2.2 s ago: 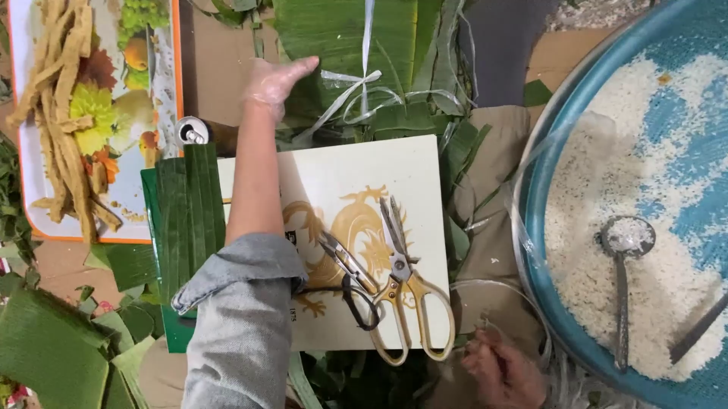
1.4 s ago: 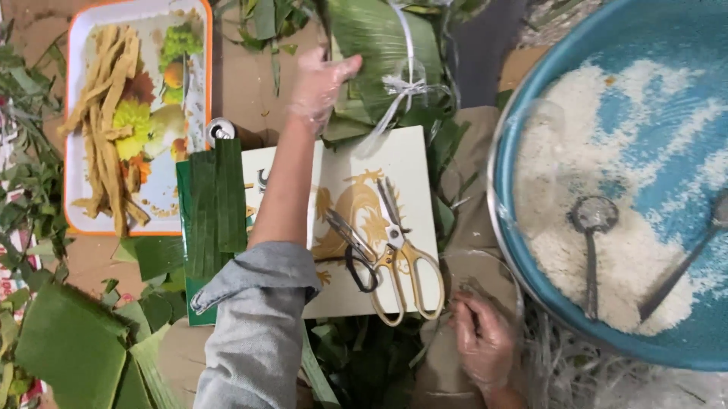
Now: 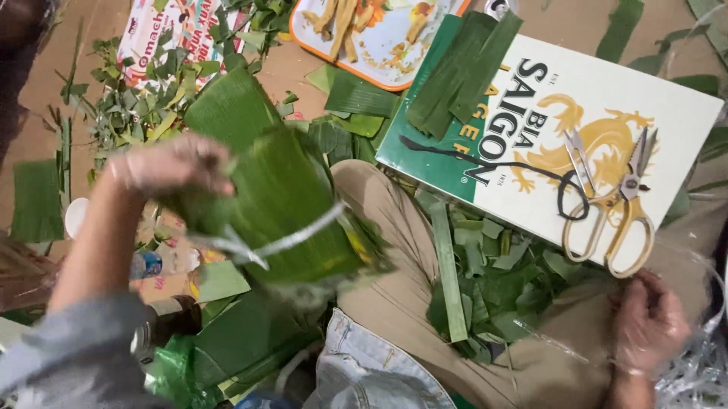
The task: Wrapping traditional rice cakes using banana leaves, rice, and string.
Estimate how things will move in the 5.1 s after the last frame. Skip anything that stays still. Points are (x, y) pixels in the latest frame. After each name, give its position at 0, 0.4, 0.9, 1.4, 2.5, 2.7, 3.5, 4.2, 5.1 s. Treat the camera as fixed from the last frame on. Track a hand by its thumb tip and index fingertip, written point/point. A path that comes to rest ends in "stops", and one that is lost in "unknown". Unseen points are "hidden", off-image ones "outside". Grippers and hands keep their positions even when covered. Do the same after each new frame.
bundle of banana leaves: (275, 214) (298, 134) (326, 117) stops
banana leaf wrapper: hidden hidden hidden hidden hidden hidden (321, 104) (375, 165) (563, 148)
white plastic tie: (259, 252) (288, 147) (305, 116) (299, 115) (399, 90) stops
left hand: (225, 188)/(222, 185) (275, 80)/(284, 70) (288, 111)/(287, 101) (255, 95)/(257, 100) (342, 143)/(343, 136) (351, 152)/(350, 139) (302, 119)/(304, 125) (320, 158)/(313, 138) (530, 200)/(540, 180)
right hand: (641, 284)/(644, 278) (643, 281)/(642, 276) (647, 299)/(648, 298) (637, 312)/(638, 298) (631, 301)/(638, 297) (633, 300)/(641, 293) (455, 227)/(448, 205) (405, 163)/(401, 152) (719, 208)/outside

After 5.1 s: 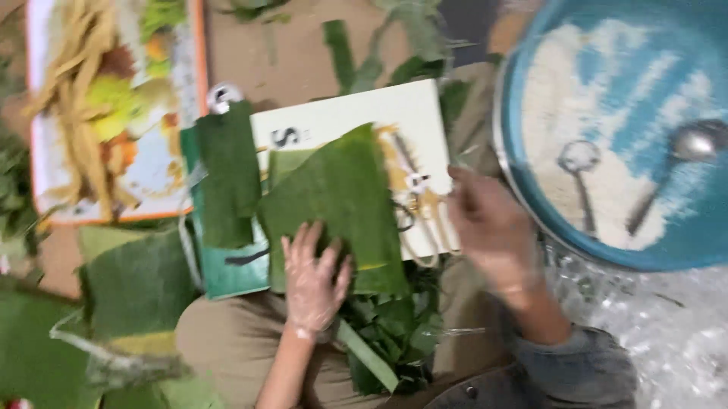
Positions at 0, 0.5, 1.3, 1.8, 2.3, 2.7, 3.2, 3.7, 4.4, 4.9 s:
small metal spoon: (581, 176) (587, 172) (626, 141) (563, 105) (604, 158) (590, 149) (367, 234) (368, 206) (423, 209) (398, 203)
left hand: (350, 259)/(342, 241) (343, 252)/(335, 238) (463, 134)/(465, 130) (406, 204)/(376, 160) (253, 268)/(251, 253) (261, 267)/(258, 254) (293, 271)/(294, 258) (134, 235)/(127, 224) (135, 184)/(131, 182) (146, 174)/(142, 188)
right hand: (453, 200)/(450, 175) (599, 202)/(600, 208) (630, 141)/(629, 140) (567, 106)/(561, 105) (651, 154)/(637, 150) (679, 136)/(657, 136) (387, 230)/(377, 227) (408, 215)/(417, 200) (471, 211)/(465, 200) (444, 202)/(435, 197)

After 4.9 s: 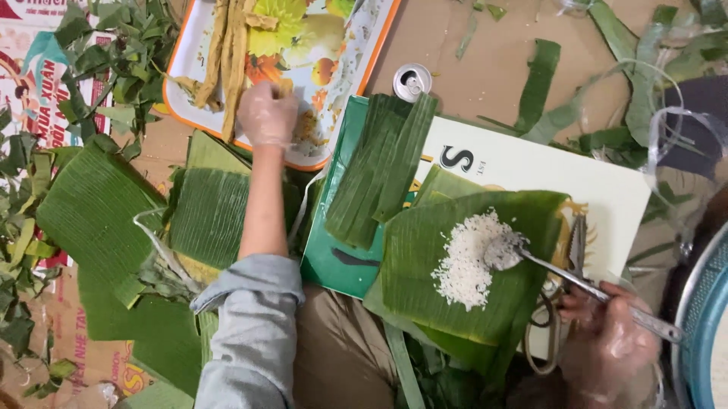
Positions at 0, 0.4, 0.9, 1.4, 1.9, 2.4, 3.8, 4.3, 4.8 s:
small metal spoon: (563, 276) (566, 262) (566, 264) (565, 264) (570, 267) (565, 265) outside outside outside
yellow filling piece: (282, 86) (477, 261) (529, 282) stops
short yellow filling piece: hidden (456, 232) (442, 243) (474, 285) (476, 278) (489, 290) stops
left hand: (293, 92)/(282, 105) (463, 262)/(450, 240) (453, 262)/(448, 248) (458, 294)/(456, 277) (462, 287)/(462, 271) (391, 255)/(387, 247) (479, 258)/(483, 243) (490, 281)/(494, 250) (484, 285)/(477, 254)
right hand: (615, 302)/(602, 287) (630, 295)/(618, 277) (638, 300)/(619, 284) (640, 299)/(618, 282) (643, 299)/(622, 285) (642, 300)/(621, 284) outside unknown

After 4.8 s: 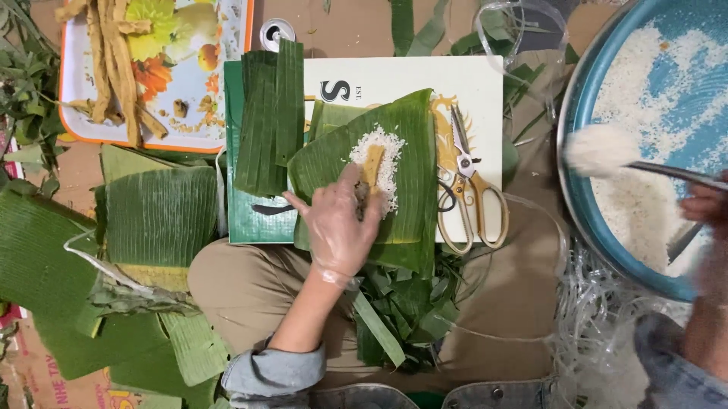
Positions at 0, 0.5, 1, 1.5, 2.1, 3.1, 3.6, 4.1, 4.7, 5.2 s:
banana leaf wrapper: (370, 182) (370, 182) (370, 182) (370, 182) (370, 182) (373, 197) (385, 193) (387, 193) (368, 184) (378, 202)
small metal spoon: (651, 167) (440, 201) (403, 184) (614, 153) (630, 189) stops
black string: (446, 197) (446, 197) (446, 197) (446, 197) (446, 197) (446, 197) (459, 187) (448, 188) stops
left hand: (374, 197)/(357, 171) (354, 206)/(356, 188) (358, 192)/(357, 181) (289, 198)/(288, 191) (314, 231)/(303, 233) (348, 208)/(341, 200) (350, 203)/(339, 192) (350, 206)/(340, 195) (373, 208)/(353, 198) (371, 212)/(360, 208)
right hand: outside/(721, 175) (463, 207)/(455, 200) (409, 226)/(395, 218) (676, 188)/(669, 175) (455, 221)/(464, 216) (423, 206)/(435, 194) (443, 202)/(460, 175) (431, 207)/(452, 195) (367, 267)/(374, 242) (385, 239)/(374, 198)

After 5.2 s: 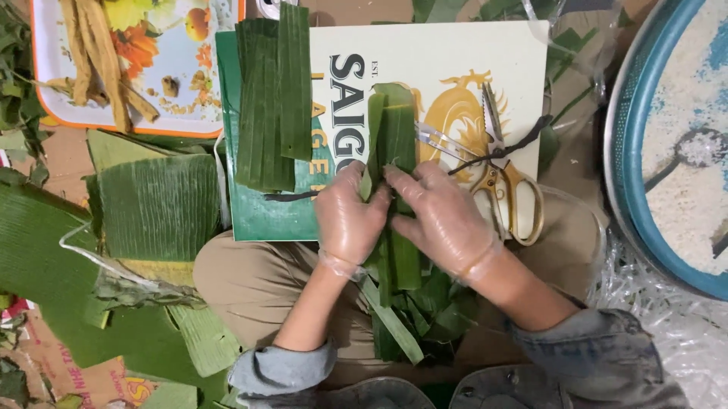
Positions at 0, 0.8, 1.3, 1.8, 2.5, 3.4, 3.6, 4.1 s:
banana leaf wrapper: (395, 182) (390, 179) (395, 183) (401, 180) (403, 165) (372, 129) (368, 120) (374, 118)
dark green leaf strip: hidden hidden hidden (287, 77) (287, 77) (287, 77) (287, 77) (294, 108)
left hand: (384, 190)/(371, 184) (371, 183)/(374, 173) (385, 193)/(380, 180) (394, 192)/(383, 177) (409, 202)/(384, 171) (390, 183)/(367, 169) (390, 181)/(372, 171) (385, 185)/(375, 177)
right hand: (397, 218)/(387, 172) (391, 224)/(397, 184) (384, 211)/(389, 197) (421, 180)/(431, 171) (426, 182)/(428, 177) (343, 167)/(354, 164) (330, 175)/(345, 168) (371, 160)/(374, 152)

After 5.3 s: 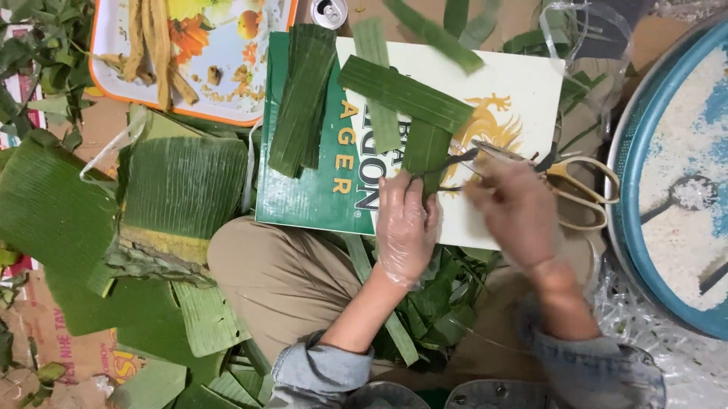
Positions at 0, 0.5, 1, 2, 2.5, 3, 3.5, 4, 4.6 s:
banana leaf wrapper: (425, 165) (427, 159) (426, 157) (429, 191) (423, 188) (421, 196) (421, 190) (429, 177) (429, 192)
black string: (461, 158) (454, 160) (427, 180) (429, 186) (421, 188) (421, 194) (414, 188) (444, 181) (426, 171)
dark green leaf strip: (406, 93) (413, 74) stops
left hand: (431, 195)/(420, 178) (431, 195)/(421, 178) (428, 198)/(420, 176) (406, 196)/(406, 198) (393, 193)/(396, 190) (403, 215)/(399, 204) (376, 191)/(373, 194) (419, 185)/(417, 177) (425, 193)/(422, 182)
right hand: (468, 188)/(473, 169) (444, 193)/(434, 185) (428, 171)/(427, 170) (447, 187)/(448, 179) (445, 192)/(445, 187) (441, 194)/(443, 191) (445, 190)/(446, 188) (440, 195)/(443, 192) (450, 190)/(455, 192)

